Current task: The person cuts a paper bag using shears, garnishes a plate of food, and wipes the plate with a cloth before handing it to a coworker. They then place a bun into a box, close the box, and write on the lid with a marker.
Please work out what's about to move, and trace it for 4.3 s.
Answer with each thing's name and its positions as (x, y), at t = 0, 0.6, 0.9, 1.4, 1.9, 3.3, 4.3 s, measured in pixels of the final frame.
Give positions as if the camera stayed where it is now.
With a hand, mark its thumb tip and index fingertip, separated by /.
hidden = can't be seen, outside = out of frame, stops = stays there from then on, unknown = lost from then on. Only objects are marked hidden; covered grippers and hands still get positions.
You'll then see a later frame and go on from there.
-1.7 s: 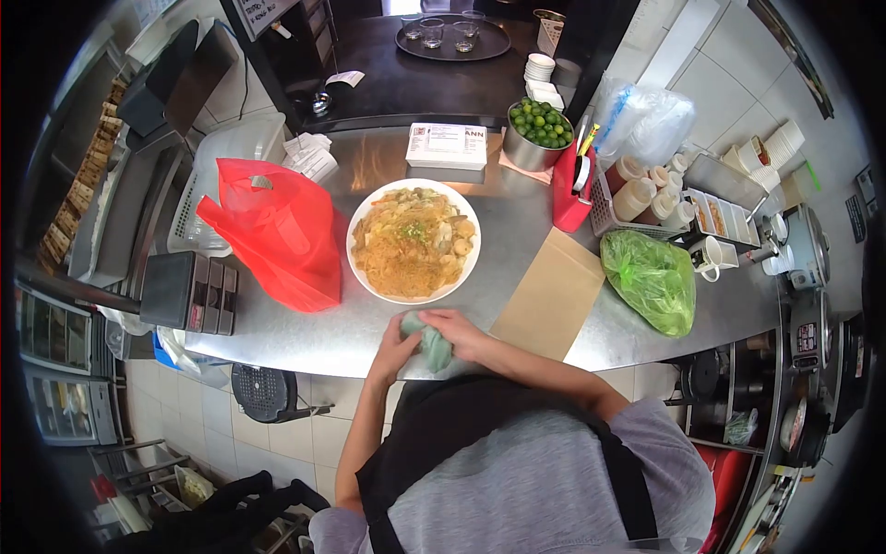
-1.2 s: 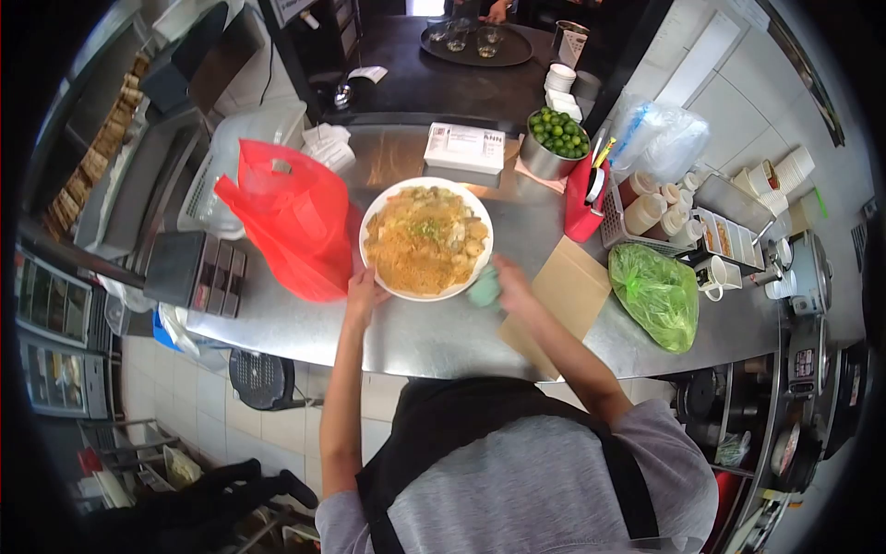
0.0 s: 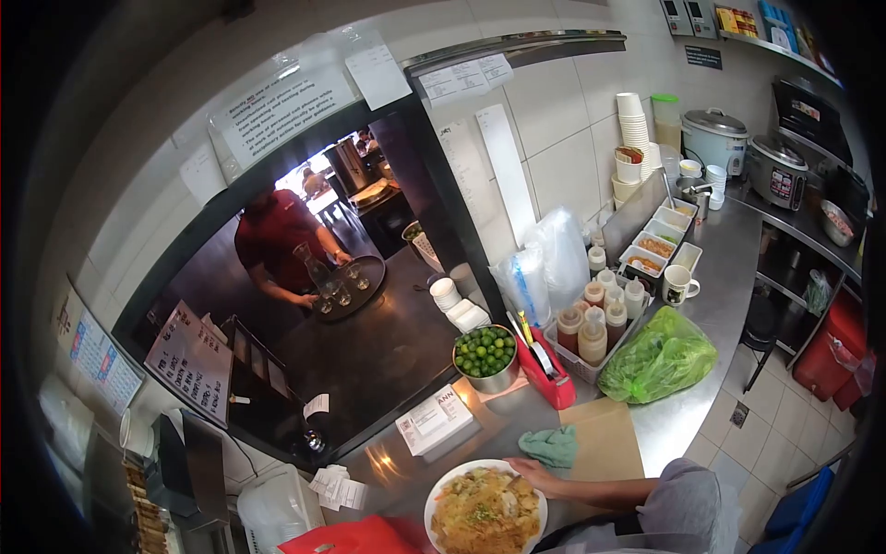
white plate of noodles: (486, 512) (401, 420) (389, 392) (382, 373) stops
left hand: (421, 546)/(432, 524) (338, 451)/(357, 433) (333, 410)/(354, 399) (322, 397)/(320, 401) (427, 479)/(418, 473) (315, 473)/(303, 472) (397, 463)/(374, 470)
right hand: (510, 462)/(502, 462) (430, 367)/(423, 372) (414, 347)/(411, 353) (422, 346)/(420, 341) (404, 290)/(413, 268) outside (584, 445)/(578, 436)

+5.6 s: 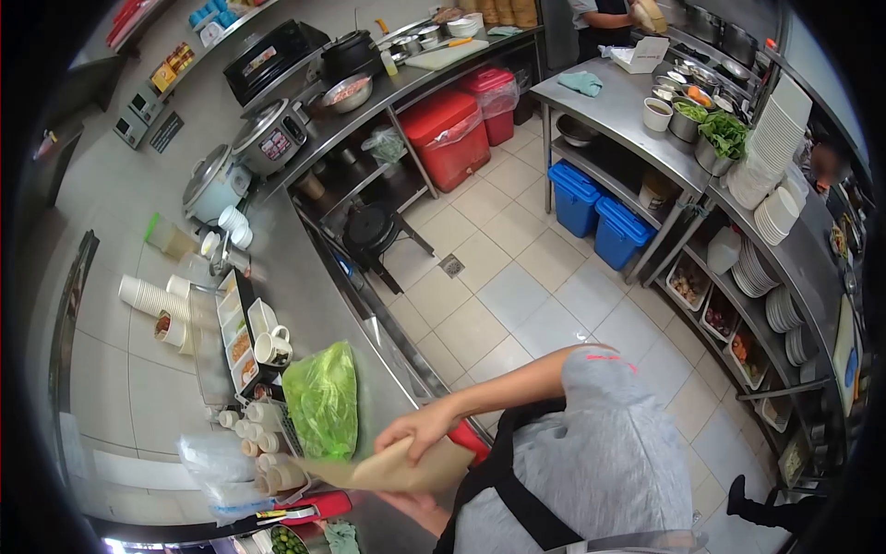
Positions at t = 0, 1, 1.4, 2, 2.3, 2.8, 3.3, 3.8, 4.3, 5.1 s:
flat brown paper bag: (395, 468) (386, 526) stops
large white takeout box: (637, 57) (637, 57) (637, 57) (637, 57) (637, 57) (635, 55) (625, 64) (622, 47) (654, 115) (564, 472)
large white steamed bun: hidden hidden hidden (625, 49) (625, 49) (627, 51) (617, 60) (615, 48) (638, 111) (573, 450)
clear plastic liner sheet: hidden hidden hidden (618, 47) (618, 47) (620, 50) (611, 59) (620, 76) (635, 108) (573, 436)
left hand: (373, 485)/(378, 459) (374, 530)/(361, 532) unknown
right hand: (412, 466)/(385, 463) (447, 428)/(427, 407) unknown

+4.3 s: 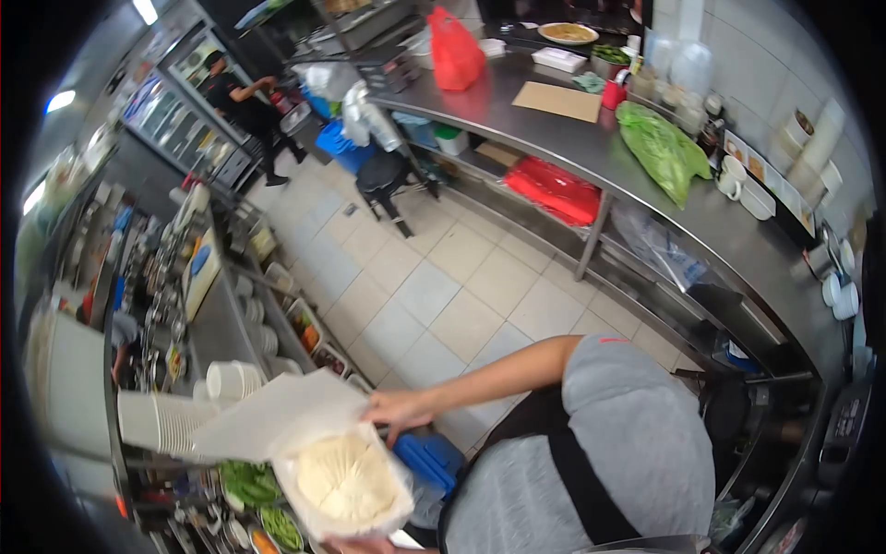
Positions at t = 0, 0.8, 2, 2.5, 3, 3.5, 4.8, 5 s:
large white takeout box: (321, 457) (463, 105) (511, 56) stops
large white steamed bun: (343, 478) (463, 131) (510, 82) stops
clear plastic liner sheet: (346, 485) (462, 122) (508, 59) (508, 78) (506, 77) (509, 66) (506, 83) (505, 69)
left hand: (329, 512)/(328, 490) (434, 162)/(436, 156) (468, 97)/(466, 95) (482, 91)/(481, 87) (472, 101)/(472, 101) (498, 62)/(497, 53) (503, 91)/(502, 86) (500, 82)/(501, 76)
right hand: (357, 422)/(348, 430) (518, 97)/(504, 108) (534, 71)/(532, 65) (504, 63)/(503, 63) (506, 47)/(507, 48) (550, 58)/(549, 59) (520, 89)/(531, 89) (531, 79)/(545, 68)

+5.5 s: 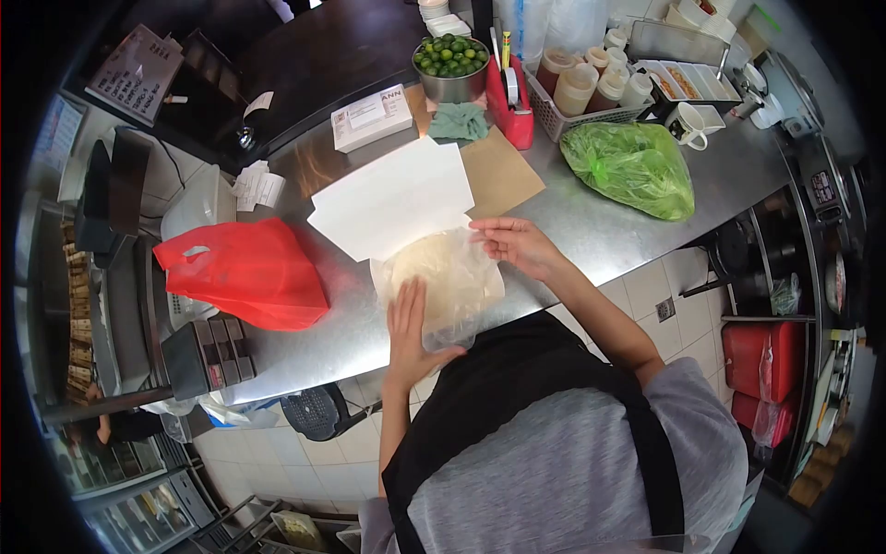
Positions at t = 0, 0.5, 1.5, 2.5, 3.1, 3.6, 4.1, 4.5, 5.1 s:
clear plastic liner sheet: (443, 285) (440, 295) (433, 278) (430, 272) (428, 276) (431, 279) stops
left hand: (449, 328)/(428, 285) (383, 328)/(384, 321) (348, 300)/(345, 292) (369, 302)/(362, 313) (369, 294)/(356, 286) (387, 329)/(385, 320) (386, 278)/(383, 275) (392, 298)/(393, 289) (416, 305)/(412, 282)
right hand: (491, 237)/(476, 227) (510, 309)/(487, 286) (490, 224)/(477, 211) (484, 234)/(486, 231) (473, 282)/(461, 254) (494, 267)/(481, 258) (457, 242)/(458, 238) (476, 270)/(466, 256) (426, 266)/(442, 256)

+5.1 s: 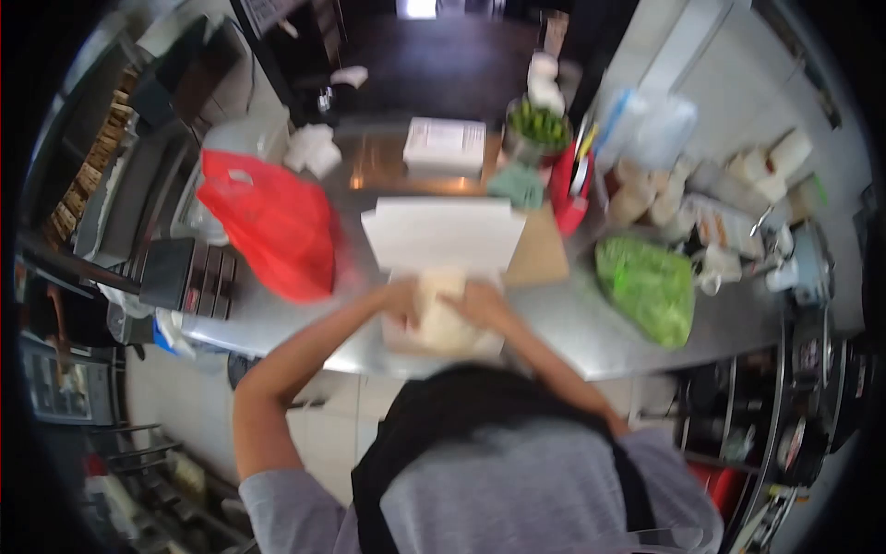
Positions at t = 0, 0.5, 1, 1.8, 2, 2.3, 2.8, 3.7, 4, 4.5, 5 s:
left hand: (415, 330)/(419, 308) (442, 341)/(415, 311) (451, 320)/(414, 282) (386, 285)/(370, 243) (377, 248)/(375, 211) (385, 222)/(384, 207) (392, 219)/(380, 199) (385, 217)/(409, 211) (397, 208)/(410, 212) (381, 181)/(387, 183) (398, 193)/(400, 178)
right hand: (441, 300)/(456, 297) (448, 345)/(465, 302) (458, 306)/(480, 282) (523, 261)/(530, 230) (513, 238)/(513, 211) (502, 221)/(500, 205) (498, 226)/(498, 200) (497, 212)/(463, 208) (486, 203)/(464, 200) (494, 180)/(481, 188) (485, 192)/(490, 183)

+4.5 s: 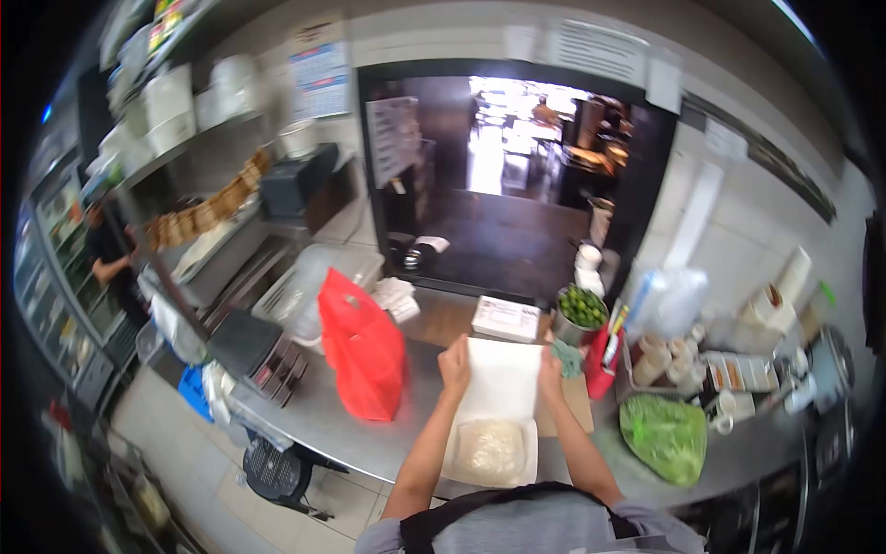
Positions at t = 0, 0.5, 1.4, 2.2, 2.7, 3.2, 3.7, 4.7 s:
large white takeout box: (494, 424) (501, 421) (507, 420) (508, 425) (503, 423) (499, 444) stops
left hand: (464, 339)/(466, 342) (478, 350)/(481, 340) (485, 358)/(485, 349) (501, 359)/(486, 352) (483, 363)/(470, 353) (456, 452)/(453, 436) (447, 482)/(451, 467) (483, 487)/(496, 474)
right hand: (544, 350)/(533, 357) (539, 357)/(543, 351) (531, 358)/(534, 348) (518, 362)/(519, 358) (547, 367)/(551, 363) (545, 451)/(546, 439) (531, 488)/(532, 480) (529, 492)/(530, 484)

